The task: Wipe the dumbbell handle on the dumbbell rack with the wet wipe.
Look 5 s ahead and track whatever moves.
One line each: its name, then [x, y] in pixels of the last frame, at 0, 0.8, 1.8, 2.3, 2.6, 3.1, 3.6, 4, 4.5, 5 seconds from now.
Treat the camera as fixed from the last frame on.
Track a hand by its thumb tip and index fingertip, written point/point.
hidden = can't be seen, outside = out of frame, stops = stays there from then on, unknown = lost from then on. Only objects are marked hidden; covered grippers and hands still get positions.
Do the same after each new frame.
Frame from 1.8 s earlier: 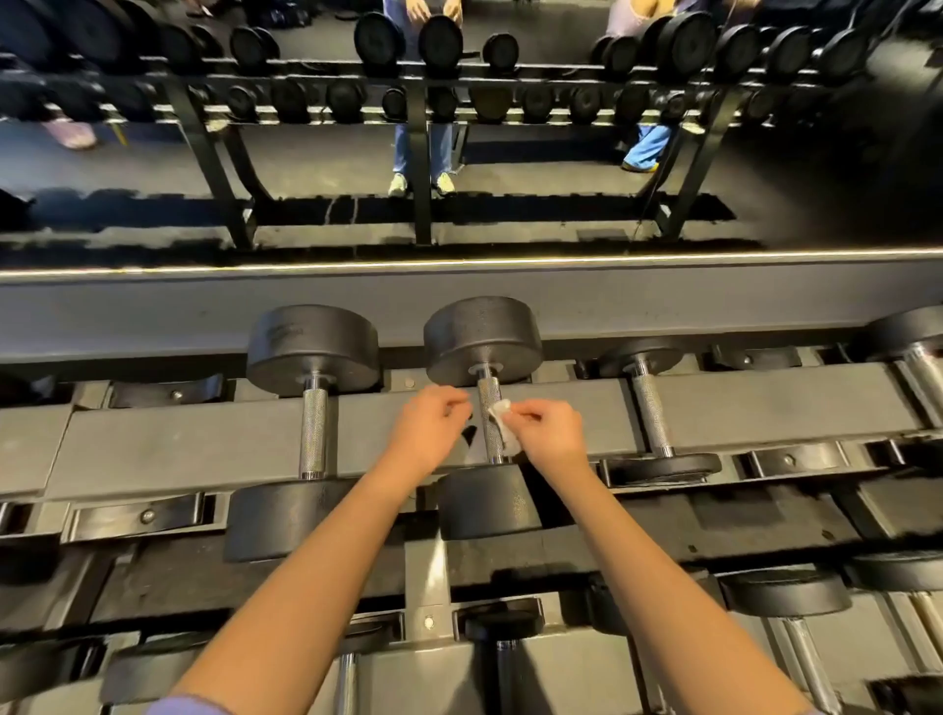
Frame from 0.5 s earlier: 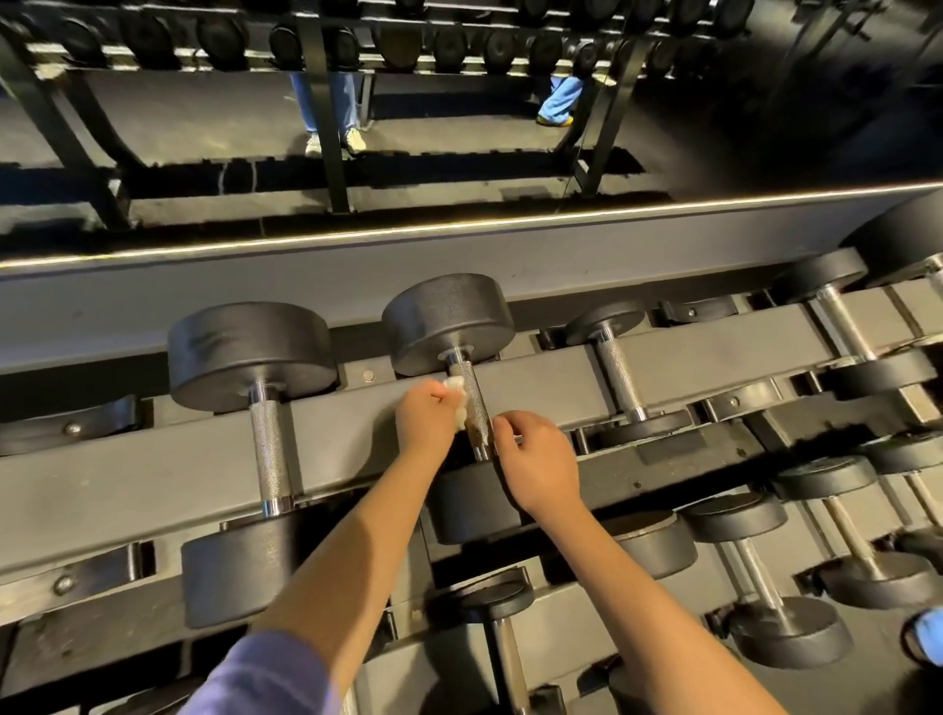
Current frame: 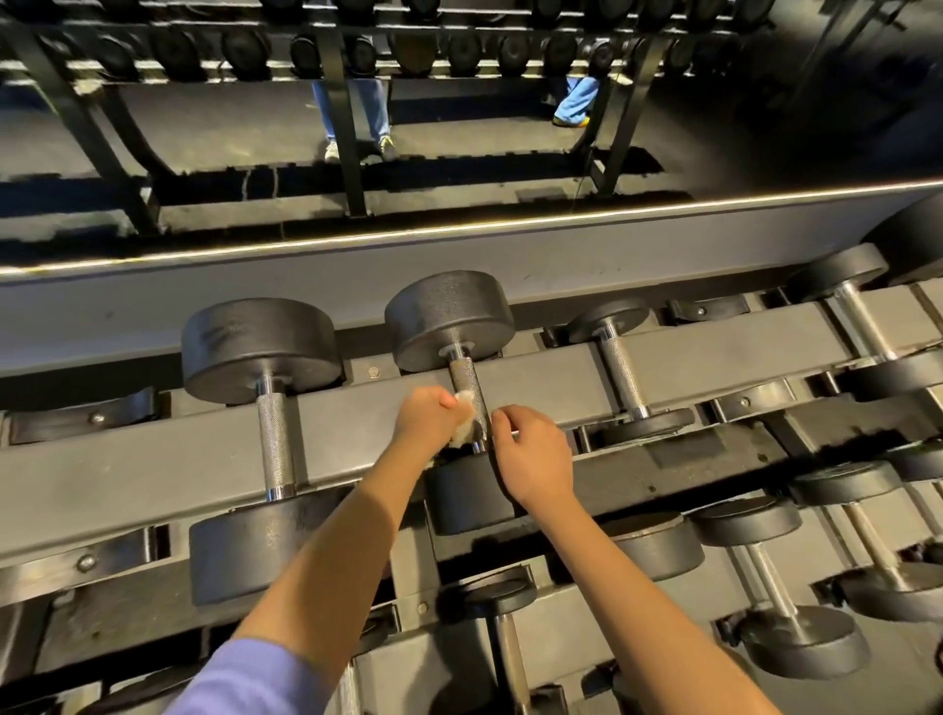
white wet wipe: [464, 417] [640, 361] [634, 384] [618, 350] [617, 334] [640, 392] [613, 367] [618, 378] [623, 386] [614, 360]
left hand: [465, 407]/[460, 417] [607, 359]/[599, 321] [607, 333]/[611, 301] [605, 334]/[610, 301] [606, 335]/[611, 302] [612, 352]/[616, 321] [607, 353]/[611, 358] [621, 364]/[621, 372] [623, 375]/[621, 378] [613, 351]/[617, 362]
right hand: [500, 410]/[490, 428] [661, 364]/[650, 375] [638, 388]/[640, 397] [626, 349]/[626, 361] [617, 331]/[623, 344] [647, 393]/[647, 401] [647, 384]/[641, 370] [653, 383]/[636, 380] stops

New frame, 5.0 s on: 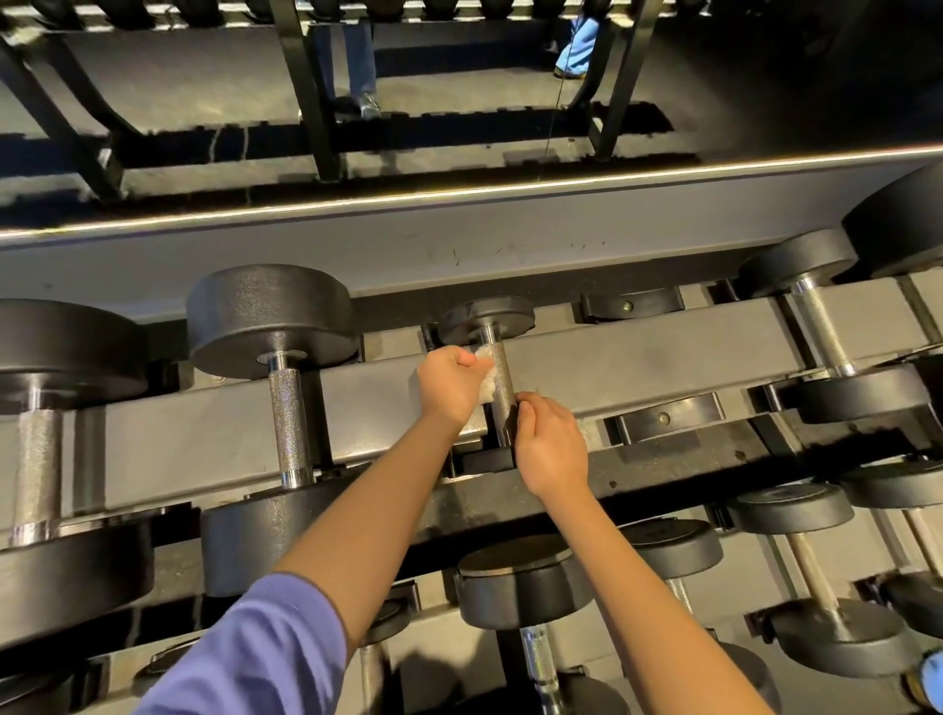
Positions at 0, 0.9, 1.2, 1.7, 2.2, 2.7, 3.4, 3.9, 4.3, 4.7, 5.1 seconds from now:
white wet wipe: [485, 372] [504, 410] [500, 377] [496, 365] [499, 414] [400, 614] [343, 709] [371, 695] [370, 672] [374, 667] [379, 697]
left hand: [489, 359]/[482, 375] [467, 345]/[461, 313] [468, 344]/[461, 311] [464, 341]/[463, 308] [427, 420]/[428, 398] [293, 686]/[311, 650] outside outside/[357, 705] outside stops
right hand: [527, 403]/[514, 400] [524, 402]/[517, 404] [513, 367]/[508, 371] [504, 362]/[503, 366] [508, 403]/[510, 401] [411, 607]/[409, 613] [349, 705]/[352, 708] [372, 689]/[377, 691] [375, 667]/[377, 672] [376, 661]/[382, 672] [377, 689]/[381, 694]

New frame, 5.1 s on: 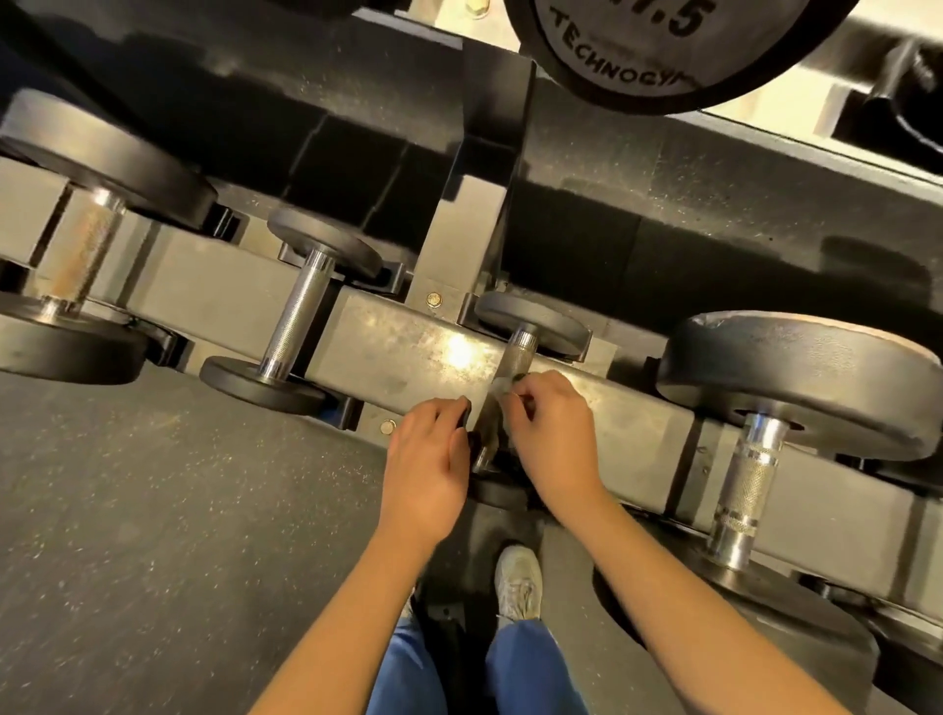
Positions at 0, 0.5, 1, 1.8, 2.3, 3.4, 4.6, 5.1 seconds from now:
white wet wipe: [508, 401] [502, 386] [520, 391] [511, 368] [502, 372] [481, 429] [520, 367] [529, 346]
left hand: [460, 427]/[466, 401] [452, 431]/[465, 387] [422, 423]/[416, 386] [438, 444]/[456, 387] [449, 442]/[463, 390] [447, 434]/[464, 385] [509, 369]/[514, 356] [514, 350]/[509, 350]
right hand: [510, 391]/[510, 400] [508, 388]/[510, 387] [527, 384]/[526, 398] [512, 365]/[512, 359] [504, 372]/[503, 366] [485, 426]/[481, 424] [538, 334]/[532, 300] [542, 327]/[535, 296]

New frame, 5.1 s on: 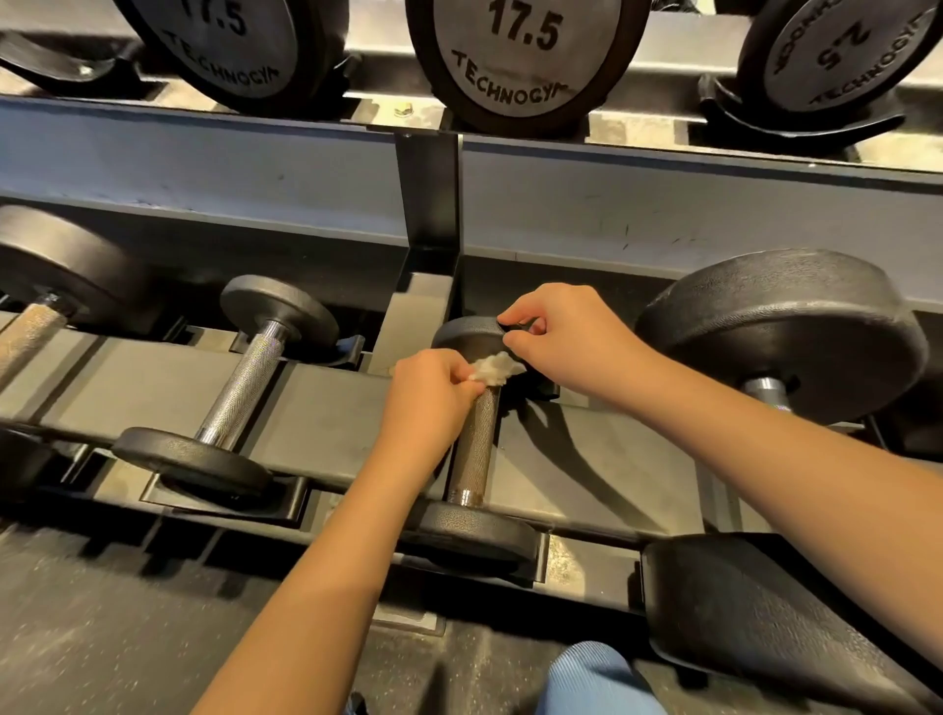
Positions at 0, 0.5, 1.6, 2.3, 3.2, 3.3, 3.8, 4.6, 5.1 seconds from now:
white wet wipe: [497, 370] [489, 371] [482, 394] [468, 384] [484, 386] [484, 386] [466, 483] [473, 422] [534, 425]
left hand: [482, 376]/[477, 380] [480, 380]/[479, 385] [458, 366]/[452, 316] [443, 371]/[440, 325] [439, 369]/[437, 328] [440, 368]/[438, 327] [438, 369]/[438, 329] [443, 370]/[440, 327] [466, 377]/[459, 333]
right hand: [503, 325]/[490, 306] [513, 330]/[500, 308] [495, 383]/[494, 388] [477, 383]/[486, 396] [484, 384]/[491, 397] [485, 385]/[487, 395] [469, 485]/[464, 478] [477, 416]/[463, 404] [535, 415]/[516, 408]

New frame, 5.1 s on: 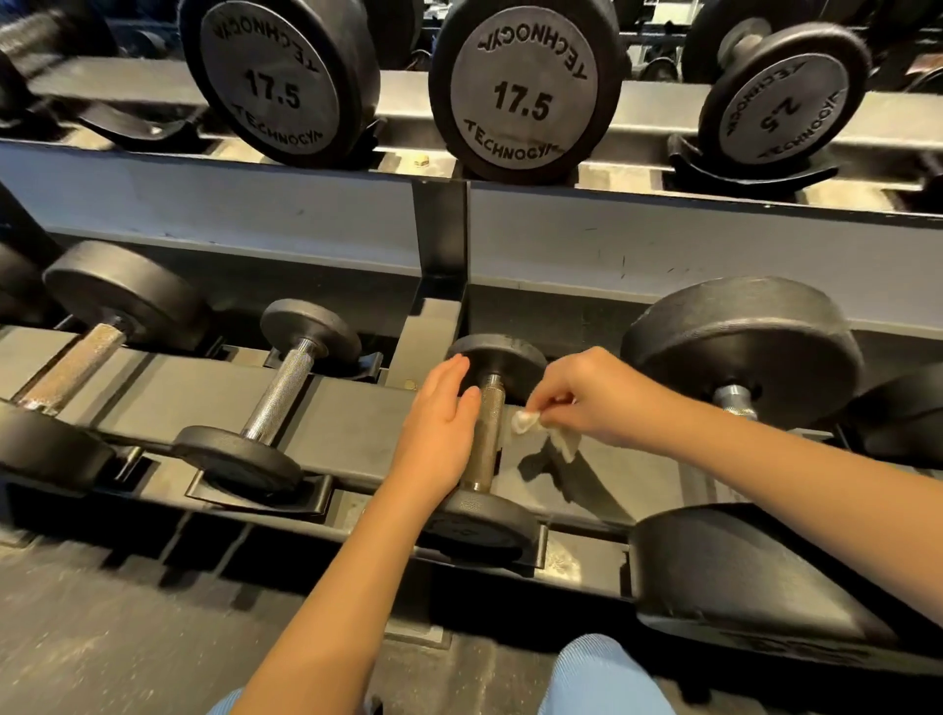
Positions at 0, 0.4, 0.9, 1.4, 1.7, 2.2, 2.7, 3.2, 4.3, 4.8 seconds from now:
white wet wipe: [533, 425] [743, 428] [748, 410] [742, 431] [744, 423] [741, 421] [740, 450] [747, 475] [727, 430] [727, 449]
left hand: [475, 384]/[468, 347] [644, 431]/[646, 392] [763, 399]/[733, 341] [735, 358]/[724, 300] [731, 359]/[720, 301] [717, 352]/[714, 300] [716, 350]/[715, 299] [712, 349]/[715, 300] [729, 429]/[723, 441] [738, 445]/[721, 455]
right hand: [534, 416]/[518, 410] [753, 433]/[738, 422] [760, 412]/[752, 400] [759, 435]/[743, 420] [764, 426]/[742, 417] [759, 422]/[739, 417] [757, 457]/[737, 447] [758, 470]/[737, 459] [851, 471]/[857, 460] [858, 471]/[857, 474]

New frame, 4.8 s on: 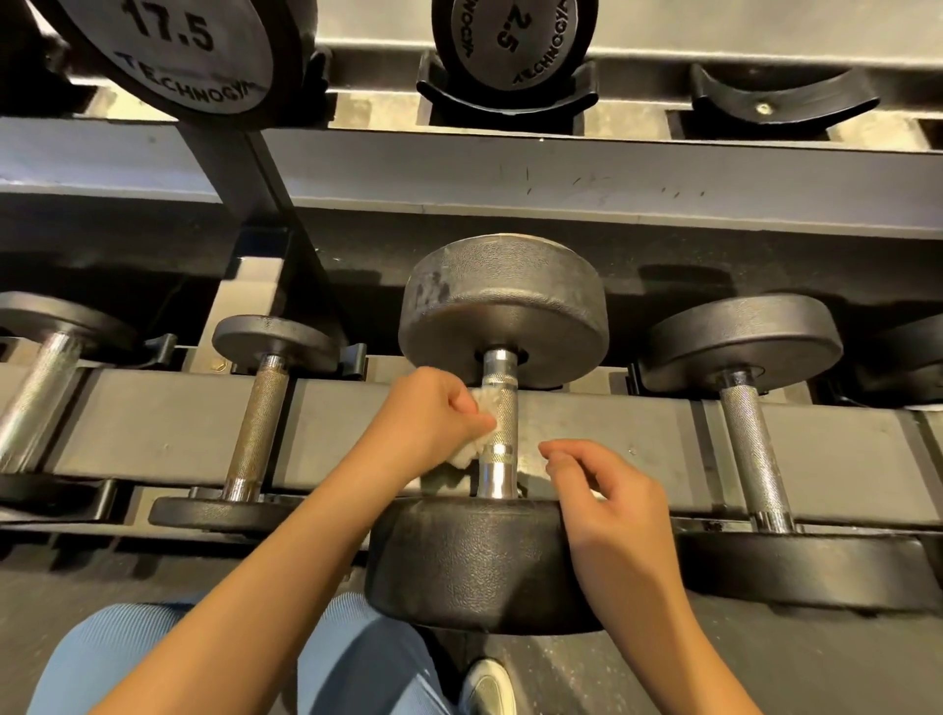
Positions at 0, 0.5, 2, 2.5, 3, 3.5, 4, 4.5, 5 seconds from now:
white wet wipe: [480, 420] [481, 422] [513, 380] [515, 445] [792, 440] [761, 396] [758, 405] [749, 399] [752, 384]
left hand: [493, 414]/[472, 428] [495, 418]/[472, 431] [469, 303]/[468, 255] [482, 309]/[471, 257] [702, 366]/[706, 310] [725, 380]/[723, 317] [724, 396]/[721, 313] [728, 390]/[719, 318] [744, 384]/[736, 310]
right hand: [547, 450]/[527, 460] [546, 446]/[526, 451] [516, 365]/[522, 381] [513, 452]/[523, 457] [805, 432]/[802, 446] [760, 391]/[761, 397] [756, 399]/[758, 406] [764, 394]/[761, 409] [755, 372]/[758, 397]

